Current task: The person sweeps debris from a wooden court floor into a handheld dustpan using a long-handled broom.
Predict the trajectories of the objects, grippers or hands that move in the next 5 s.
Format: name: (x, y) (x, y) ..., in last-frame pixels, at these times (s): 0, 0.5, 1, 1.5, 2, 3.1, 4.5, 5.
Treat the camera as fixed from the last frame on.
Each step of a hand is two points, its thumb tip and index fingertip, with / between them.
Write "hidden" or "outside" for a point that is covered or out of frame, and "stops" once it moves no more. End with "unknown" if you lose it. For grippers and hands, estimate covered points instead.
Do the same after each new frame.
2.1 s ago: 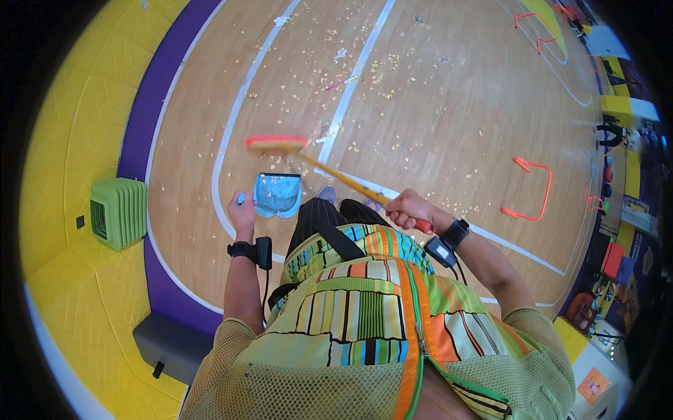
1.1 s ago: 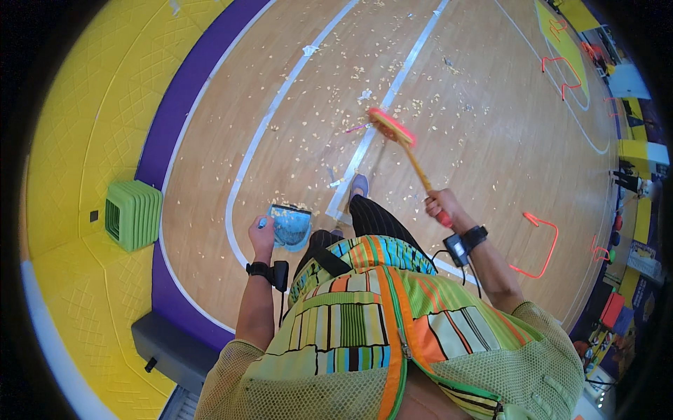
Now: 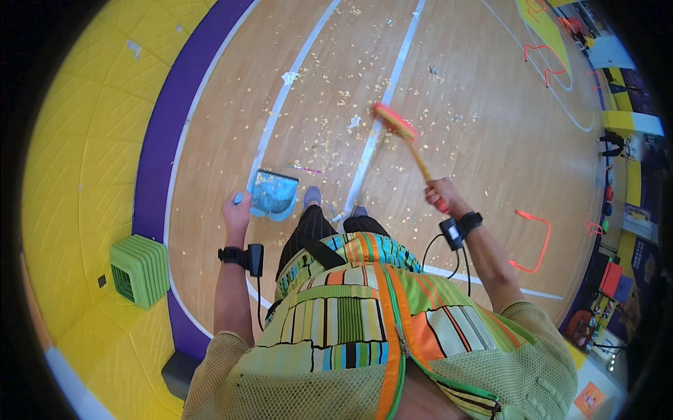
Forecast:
broom with yellow handle and pink bristles: (414, 153) (340, 143) (357, 138) (306, 136) (400, 74) (425, 45) (344, 6) (409, 23)
blue long-handled dustpan: (273, 194) (268, 168) (251, 184) (256, 171) (252, 151) (270, 88) (297, 20) (301, 24)
left hand: (248, 192)/(249, 194) (252, 160)/(252, 162) (242, 177)/(241, 178) (240, 173)/(241, 174) (233, 154)/(234, 156) (238, 85)/(240, 88) (294, 11)/(292, 14) (290, 18)/(289, 21)
right hand: (426, 183)/(430, 186) (411, 198)/(408, 210) (396, 179)/(400, 188) (387, 158)/(386, 171) (419, 98)/(423, 101) (434, 64)/(438, 67) (379, 18)/(378, 21) (436, 42)/(438, 43)

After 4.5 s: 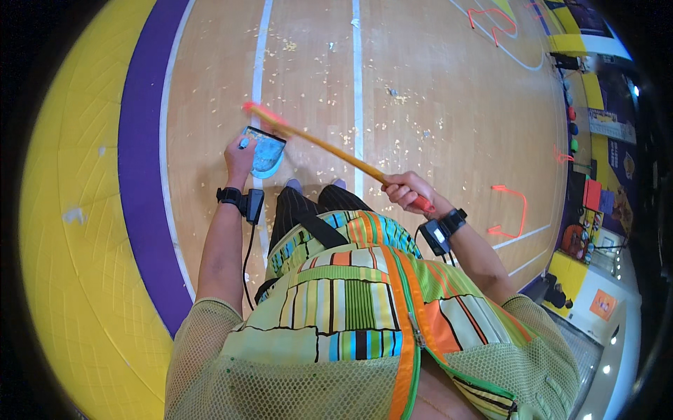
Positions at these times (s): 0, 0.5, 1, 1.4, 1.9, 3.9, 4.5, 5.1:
broom with yellow handle and pink bristles: (334, 151) (406, 137) (416, 114) (439, 101) (457, 108) (377, 8) outside outside
blue long-handled dustpan: (265, 153) (269, 149) (301, 132) (309, 125) (301, 119) (297, 44) (308, 40) (285, 8)
left hand: (254, 139)/(252, 142) (251, 144)/(251, 146) (290, 112)/(287, 115) (289, 103)/(289, 107) (284, 107)/(283, 109) (273, 34)/(273, 38) (269, 29)/(269, 33) (258, 4)/(257, 8)
right hand: (388, 179)/(389, 188) (441, 174)/(444, 182) (443, 146)/(447, 152) (465, 144)/(464, 149) (455, 125)/(457, 128) (420, 38)/(430, 44) (456, 26)/(463, 31) outside

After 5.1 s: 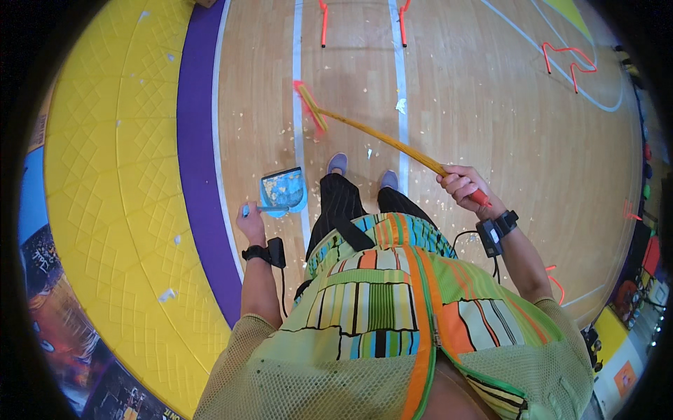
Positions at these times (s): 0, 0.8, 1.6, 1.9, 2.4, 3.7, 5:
broom with yellow handle and pink bristles: (387, 140) (309, 162) (530, 233) (551, 217) (592, 207) (605, 219) (610, 193)
blue long-handled dustpan: (283, 191) (271, 166) (335, 137) (421, 132) (510, 109) (570, 117) (581, 150)
left hand: (253, 201)/(254, 202) (248, 158)/(249, 158) (313, 115)/(311, 120) (391, 95)/(389, 100) (489, 54)/(486, 58) (567, 104)/(562, 103) (584, 130)/(580, 130)
right hand: (449, 166)/(446, 176) (363, 176)/(372, 184) (517, 261)/(518, 271) (544, 249)/(546, 257) (586, 256)/(586, 260) (601, 230)/(602, 233) (607, 220)/(609, 224)

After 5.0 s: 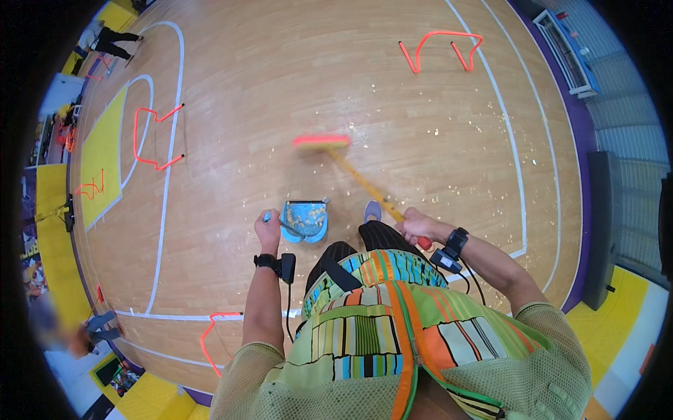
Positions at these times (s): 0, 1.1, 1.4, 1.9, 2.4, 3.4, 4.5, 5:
broom with yellow handle and pink bristles: (362, 182) (354, 87) (308, 109) (393, 66) (394, 66) (477, 85) (535, 134) (546, 139)
blue long-handled dustpan: (305, 220) (283, 111) (276, 131) (276, 152) (324, 100) (381, 64) (480, 80) (492, 90)
left hand: (275, 212)/(277, 215) (261, 96)/(262, 101) (258, 102)/(258, 107) (256, 125)/(257, 130) (301, 81)/(302, 86) (366, 49)/(364, 51) (475, 62)/(471, 64) (491, 78)/(487, 78)
right hand: (400, 226)/(406, 230) (381, 121)/(387, 122) (370, 119)/(382, 119) (417, 98)/(424, 100) (434, 95)/(439, 97) (493, 117)/(498, 120) (531, 140)/(534, 142) (549, 149)/(547, 147)

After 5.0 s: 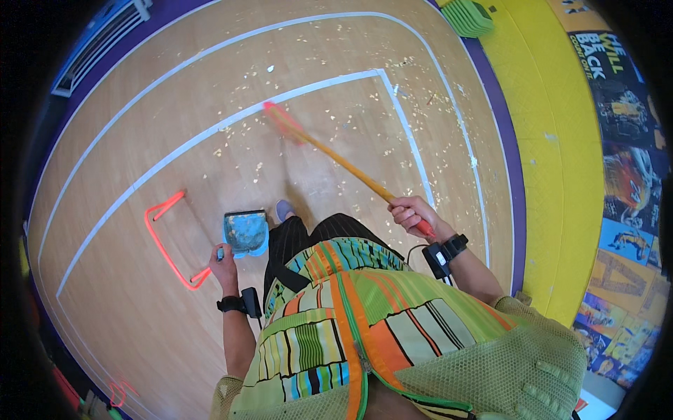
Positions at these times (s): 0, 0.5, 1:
broom with yellow handle and pink bristles: (347, 166) (421, 148) (357, 131)
blue long-handled dustpan: (246, 233) (254, 217) (270, 221)
left hand: (227, 244)/(228, 246) (228, 228)/(229, 230) (239, 237)/(241, 238)
right hand: (395, 200)/(395, 207) (422, 165)/(429, 168) (403, 146)/(405, 151)

